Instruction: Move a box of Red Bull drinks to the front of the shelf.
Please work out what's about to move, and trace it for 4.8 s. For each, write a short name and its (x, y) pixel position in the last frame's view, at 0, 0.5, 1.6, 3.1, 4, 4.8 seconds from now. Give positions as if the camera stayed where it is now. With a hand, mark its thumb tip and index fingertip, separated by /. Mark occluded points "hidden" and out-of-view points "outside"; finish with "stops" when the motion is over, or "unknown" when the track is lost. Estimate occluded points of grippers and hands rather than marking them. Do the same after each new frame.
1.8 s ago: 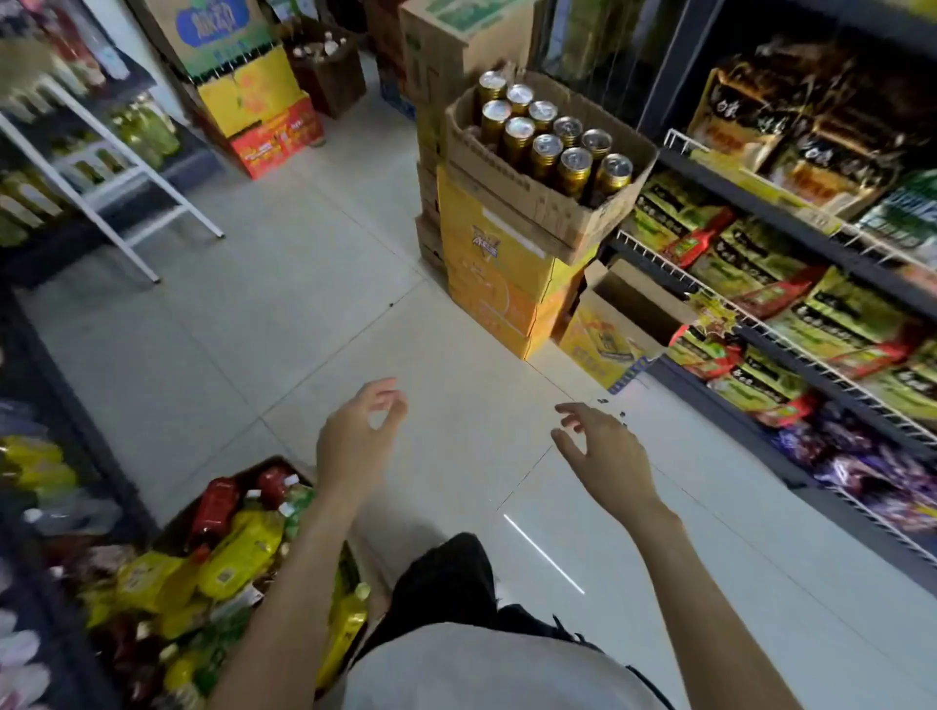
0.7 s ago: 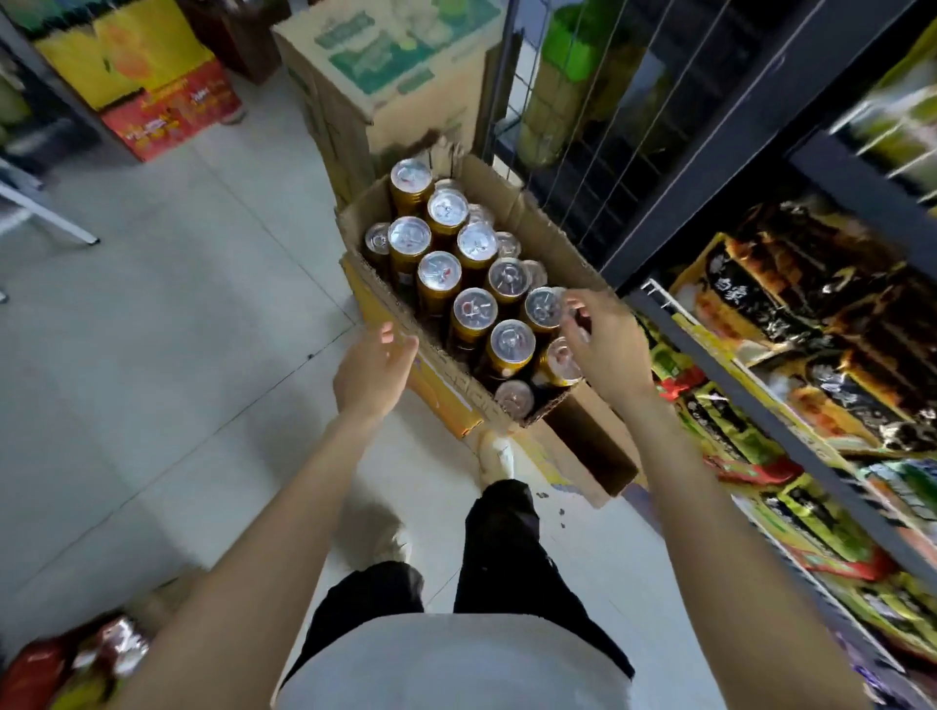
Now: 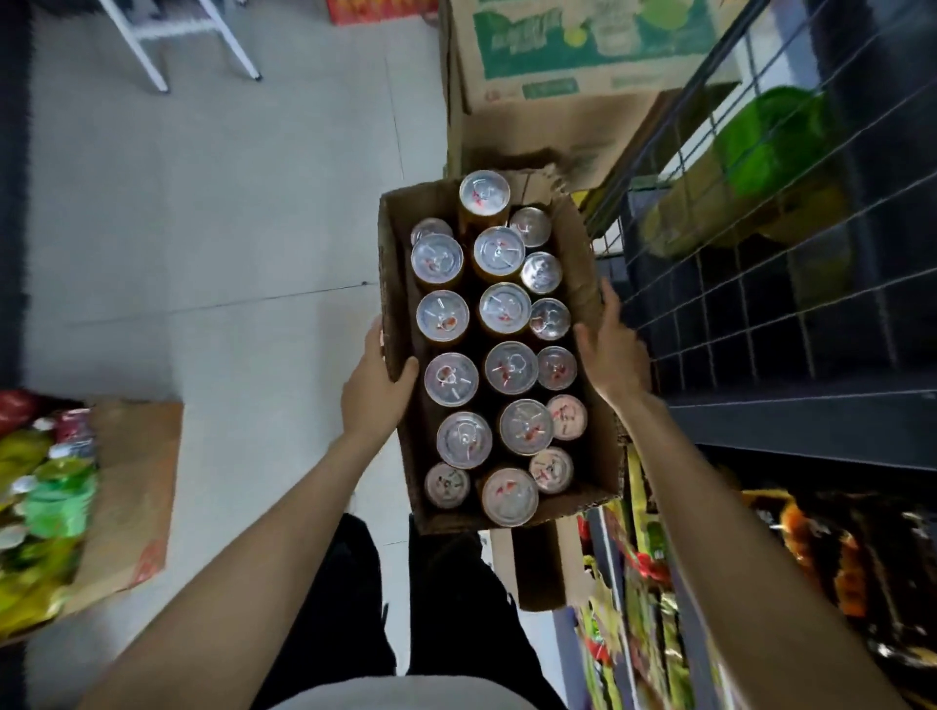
open cardboard box of cans: (498, 354) (497, 354) (328, 376) outside outside outside
left hand: (414, 355)/(381, 311) (393, 356)/(377, 306) (180, 346)/(169, 285) outside outside outside
right hand: (578, 326)/(608, 279) (585, 327)/(613, 269) (421, 338)/(434, 265) outside outside outside

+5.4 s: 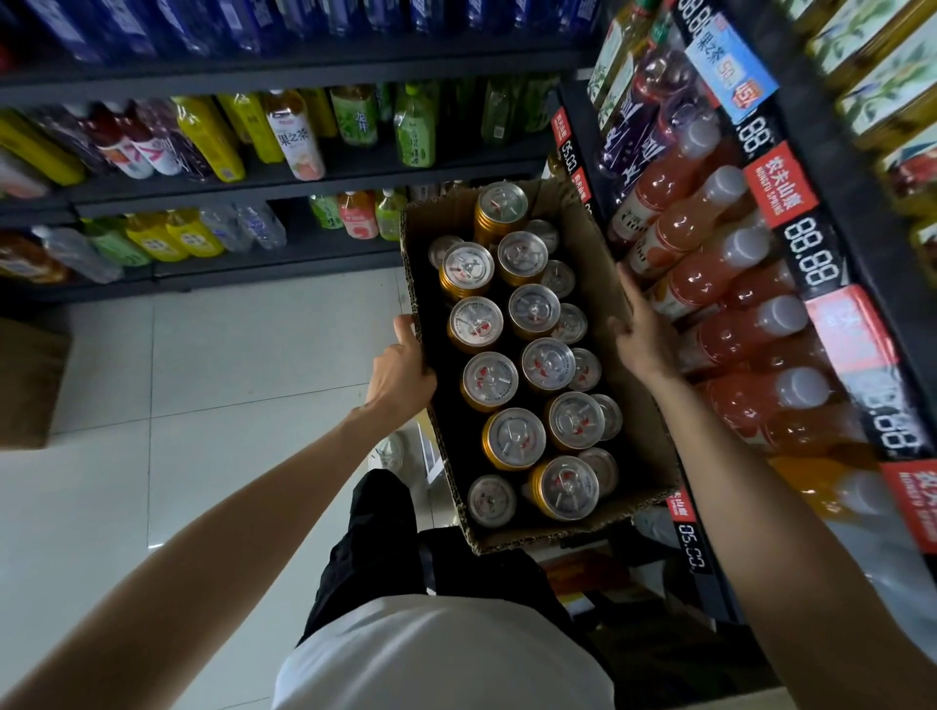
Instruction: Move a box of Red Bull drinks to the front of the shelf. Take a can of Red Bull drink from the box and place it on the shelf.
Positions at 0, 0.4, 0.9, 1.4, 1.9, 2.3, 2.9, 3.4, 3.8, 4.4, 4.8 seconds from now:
open cardboard box of cans: (534, 366) (525, 368) (508, 375) stops
gold Red Bull can: (501, 209) (501, 209) (501, 209) (503, 206) (525, 130) outside hidden hidden hidden hidden hidden
gold Red Bull can: (521, 258) (521, 258) (521, 258) (521, 258) (584, 207) (683, 120) hidden hidden hidden hidden hidden
left hand: (426, 364)/(415, 328) (421, 360)/(412, 321) (435, 273)/(445, 253) (471, 228)/(538, 188) (519, 157)/(570, 113) outside unknown
right hand: (614, 317)/(621, 261) (607, 328)/(622, 269) (594, 309)/(605, 271) (500, 287)/(555, 228) (561, 197)/(640, 200) (724, 79)/(805, 82) unknown

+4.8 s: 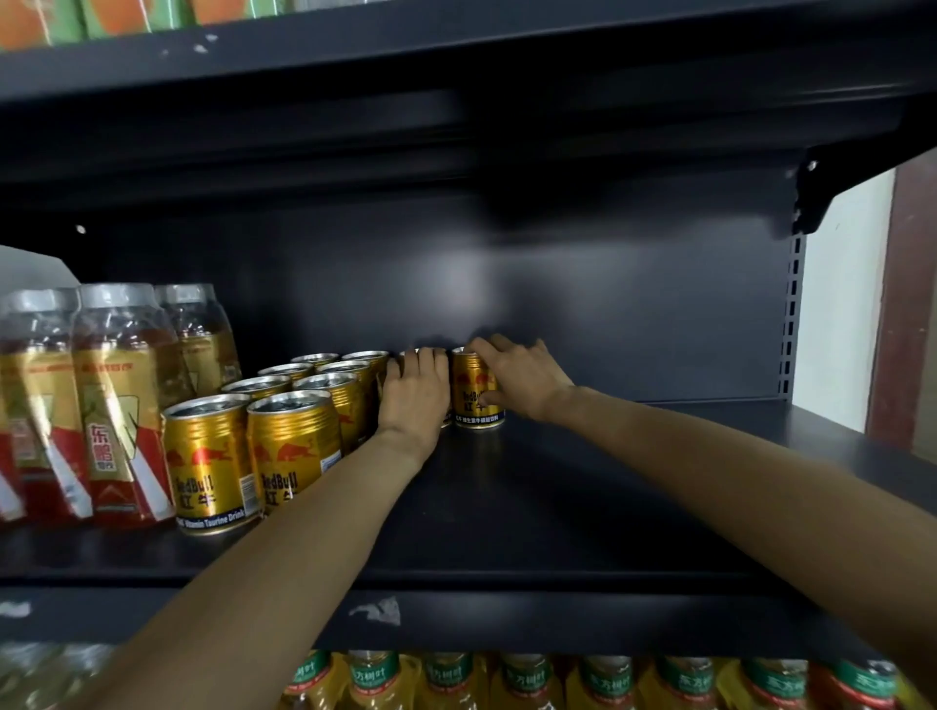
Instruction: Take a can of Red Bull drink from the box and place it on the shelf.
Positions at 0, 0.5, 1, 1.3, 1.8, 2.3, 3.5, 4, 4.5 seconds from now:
gold Red Bull can: (427, 386) (413, 383) (415, 372) (415, 372) (415, 372) (415, 372) (415, 372) (415, 372) hidden
gold Red Bull can: (476, 388) (472, 368) stops
gold Red Bull can: outside outside outside outside outside outside (491, 617) (467, 421) (460, 414)
gold Red Bull can: outside outside outside outside outside outside (750, 653) (540, 403) (525, 411)
left hand: (421, 396)/(431, 347) (452, 397)/(442, 338) (500, 524)/(512, 488) outside outside outside (534, 532)/(497, 440) (486, 372)/(467, 358) (495, 415)/(458, 351)
right hand: (482, 396)/(469, 345) (475, 388)/(478, 314) (634, 592)/(614, 528) outside unknown

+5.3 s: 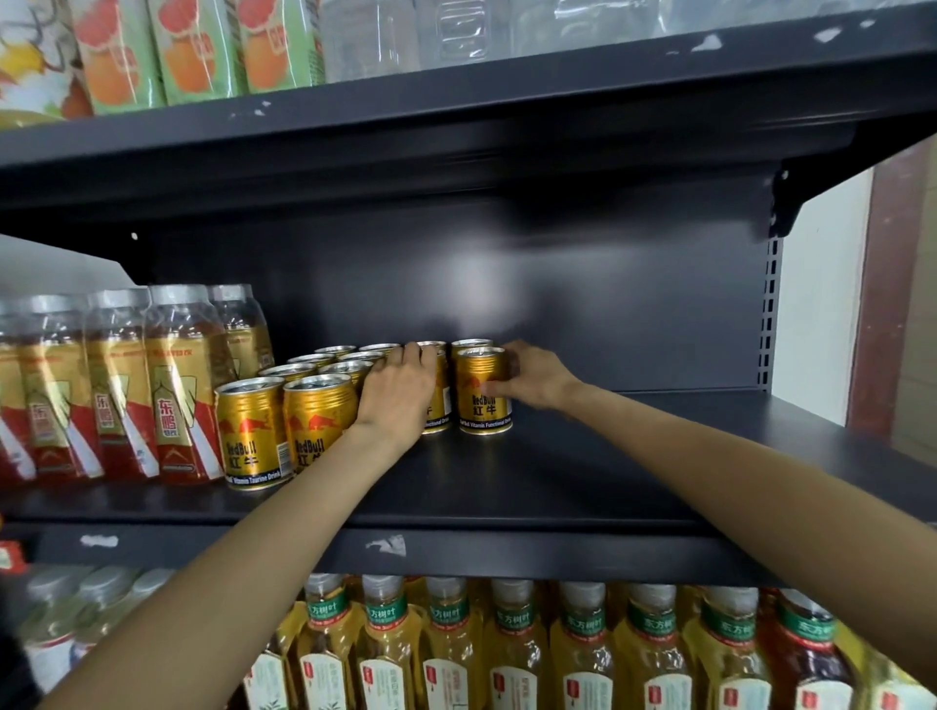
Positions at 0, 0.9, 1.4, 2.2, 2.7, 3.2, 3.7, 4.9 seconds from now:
gold Red Bull can: (483, 389) (468, 387) (467, 375) stops
gold Red Bull can: hidden hidden hidden outside outside outside (548, 521) (562, 375)
gold Red Bull can: hidden hidden hidden hidden hidden hidden (731, 524) (612, 372)
left hand: (412, 400)/(424, 352) (422, 406)/(418, 334) (471, 478)/(484, 441) outside outside outside (608, 451)/(533, 414) (578, 396)/(575, 325)
right hand: (479, 389)/(490, 352) (466, 418)/(477, 350) (549, 510)/(543, 478) outside outside outside (697, 478)/(714, 407) (605, 382)/(610, 338)

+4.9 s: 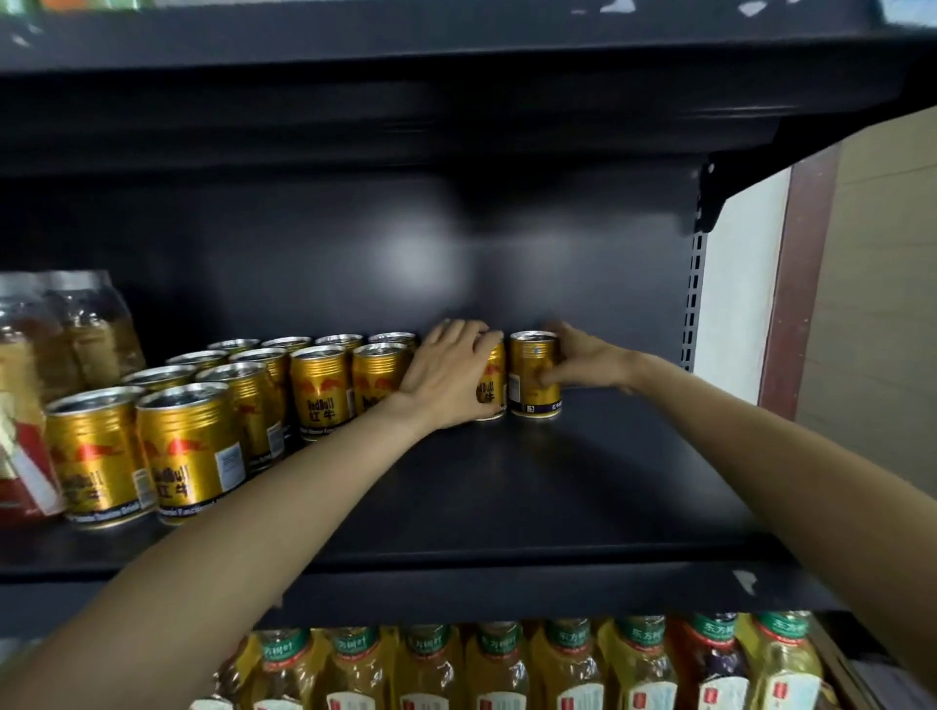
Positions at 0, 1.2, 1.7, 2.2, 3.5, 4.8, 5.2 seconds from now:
gold Red Bull can: (485, 375) (451, 371) (452, 372) (468, 445) hidden hidden hidden
gold Red Bull can: (534, 373) (497, 367) (496, 367) (510, 362) stops
gold Red Bull can: hidden hidden hidden hidden outside (498, 388) (473, 381)
gold Red Bull can: hidden hidden hidden hidden outside (585, 395) (534, 376)
left hand: (502, 397)/(500, 320) (439, 368)/(445, 329) (459, 361)/(457, 307) (523, 518)/(530, 485) outside (532, 358)/(468, 332) (501, 359)/(444, 335)
right hand: (530, 382)/(537, 333) (492, 370)/(522, 336) (492, 391)/(519, 327) (627, 537)/(615, 499) outside (570, 392)/(607, 354) (515, 370)/(545, 360)

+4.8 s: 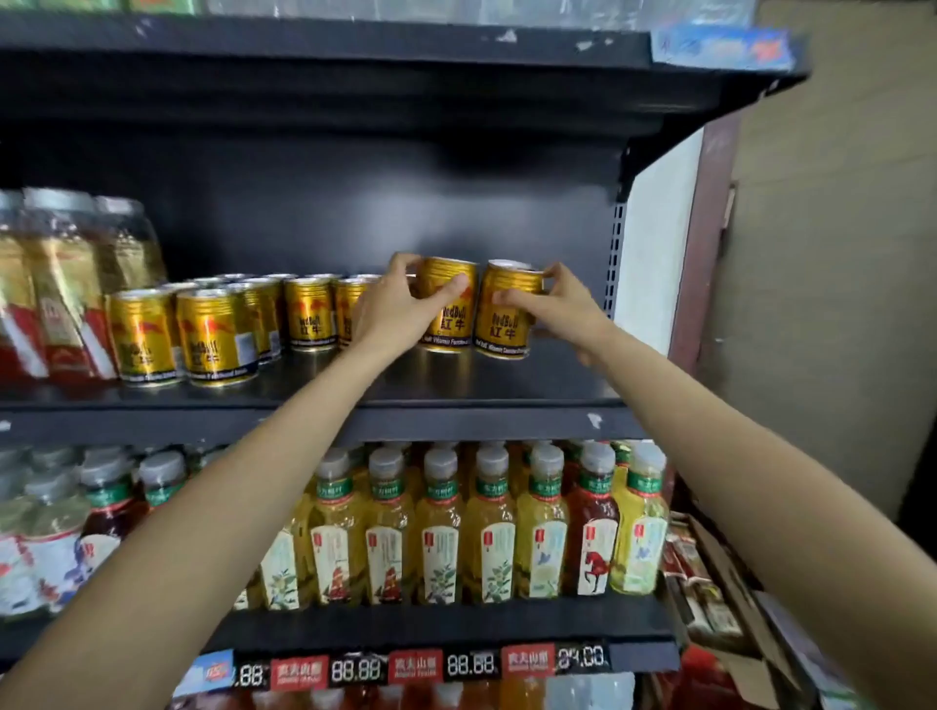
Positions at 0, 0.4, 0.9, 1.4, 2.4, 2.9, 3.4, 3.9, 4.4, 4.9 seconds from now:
gold Red Bull can: (447, 305) (434, 311) (433, 318) (410, 312) stops
gold Red Bull can: (508, 309) (482, 308) (478, 315) (456, 314) stops
gold Red Bull can: outside outside outside outside outside outside outside outside outside (279, 539)
gold Red Bull can: hidden hidden hidden hidden hidden outside outside outside outside (447, 568)
left hand: (465, 272)/(425, 258) (453, 288)/(410, 272) (452, 332)/(435, 268) (418, 331)/(407, 271) (427, 318)/(432, 266) (319, 631)/(336, 618) outside outside outside (334, 525)/(277, 470)
right hand: (491, 298)/(524, 279) (463, 297)/(490, 295) (471, 324)/(491, 273) (451, 317)/(469, 276) (450, 302)/(465, 251) (423, 677)/(419, 657) outside outside outside (423, 552)/(440, 477)

